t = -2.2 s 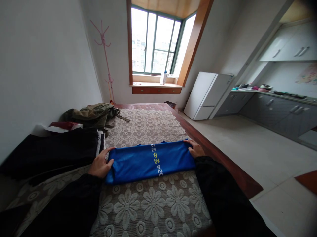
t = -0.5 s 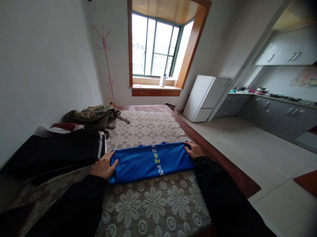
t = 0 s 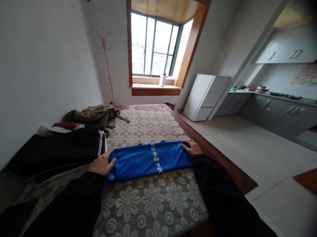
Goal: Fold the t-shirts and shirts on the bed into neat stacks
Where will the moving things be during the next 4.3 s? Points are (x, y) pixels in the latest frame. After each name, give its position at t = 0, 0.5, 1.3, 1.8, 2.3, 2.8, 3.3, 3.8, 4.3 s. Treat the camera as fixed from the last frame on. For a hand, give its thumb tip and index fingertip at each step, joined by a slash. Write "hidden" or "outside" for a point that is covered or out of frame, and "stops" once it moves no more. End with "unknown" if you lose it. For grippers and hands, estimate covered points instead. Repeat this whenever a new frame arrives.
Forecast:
left hand: (114, 158)/(113, 150) (147, 155)/(146, 147) (154, 159)/(152, 147) (159, 167)/(153, 147) (161, 172)/(153, 148) (162, 172)/(154, 149) (159, 168)/(155, 149) (157, 165)/(154, 148) (152, 165)/(149, 148)
right hand: (182, 145)/(182, 142) (156, 153)/(153, 144) (155, 154)/(152, 145) (155, 162)/(152, 147) (152, 164)/(153, 145) (152, 164)/(153, 145) (153, 162)/(153, 145) (154, 161)/(152, 146) (163, 152)/(163, 141)

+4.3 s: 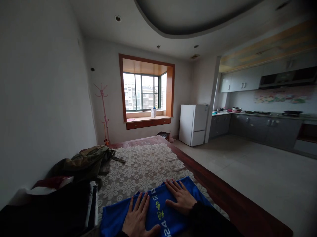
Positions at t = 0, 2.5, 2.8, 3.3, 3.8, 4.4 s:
left hand: (156, 227)/(150, 196) (127, 221)/(122, 203) stops
right hand: (167, 201)/(165, 183) (176, 189)/(180, 178) unknown

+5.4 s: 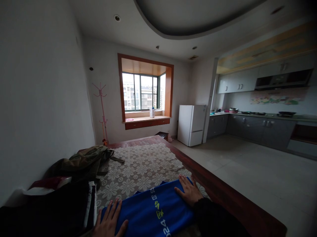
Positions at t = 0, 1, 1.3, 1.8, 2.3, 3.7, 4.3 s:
blue printed t-shirt: (152, 210) (152, 210) (152, 210) (152, 210) (152, 210) (156, 211) (162, 209)
right hand: (175, 188)/(178, 177) (175, 188)/(178, 177) (175, 188)/(178, 177) (175, 188)/(178, 177) (175, 188)/(178, 177) outside (135, 200)/(131, 201)

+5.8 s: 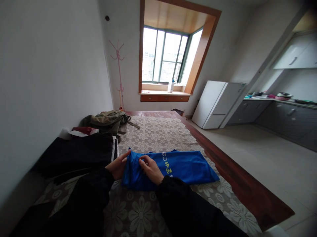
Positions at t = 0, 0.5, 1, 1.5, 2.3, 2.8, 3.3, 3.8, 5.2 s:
blue printed t-shirt: (171, 168) (180, 166) (181, 165) (172, 169) (188, 166) stops
left hand: (133, 151)/(142, 158) (139, 151)/(150, 157) (139, 154)/(145, 158) (139, 157)/(139, 156) (140, 159)/(138, 155) (140, 160)/(138, 154) (141, 161)/(139, 154) (141, 161)/(140, 155) (142, 161)/(142, 158)
right hand: (139, 160)/(139, 161) (143, 158)/(141, 160) (148, 164)/(147, 160) (166, 157)/(166, 138) (201, 161)/(196, 153) (202, 160)/(198, 153) (203, 162)/(198, 155) (177, 168)/(173, 155) (182, 164)/(180, 152)

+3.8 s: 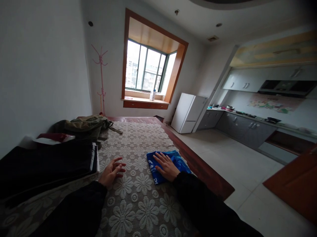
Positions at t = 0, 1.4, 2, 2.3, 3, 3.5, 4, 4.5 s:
left hand: (123, 165)/(122, 159) (124, 165)/(124, 162) (124, 166)/(125, 165) stops
right hand: (156, 168)/(154, 157) (161, 164)/(160, 154) (182, 164)/(184, 166) (178, 165)/(182, 165) (175, 161)/(177, 160) stops

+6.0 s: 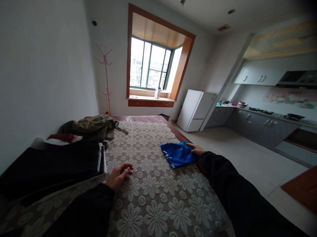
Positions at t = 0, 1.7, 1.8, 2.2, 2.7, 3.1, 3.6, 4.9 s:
blue printed t-shirt: (178, 154) (186, 154) stops
black garment: (55, 164) (68, 151) (76, 151) (121, 172) (123, 162) (140, 172) (138, 171) (131, 160)
left hand: (131, 168)/(132, 168) (61, 143)/(41, 141) (61, 143)/(41, 141) (113, 158)/(106, 158) (99, 148)/(90, 151) (140, 169)/(140, 162) (142, 174)/(142, 169) (97, 151)/(95, 146)
right hand: (190, 152)/(185, 144) (149, 171)/(144, 165) (145, 174)/(140, 168) (138, 179)/(136, 161) (156, 159)/(149, 160) (151, 164)/(145, 160) (140, 180)/(142, 165) (171, 148)/(171, 145)

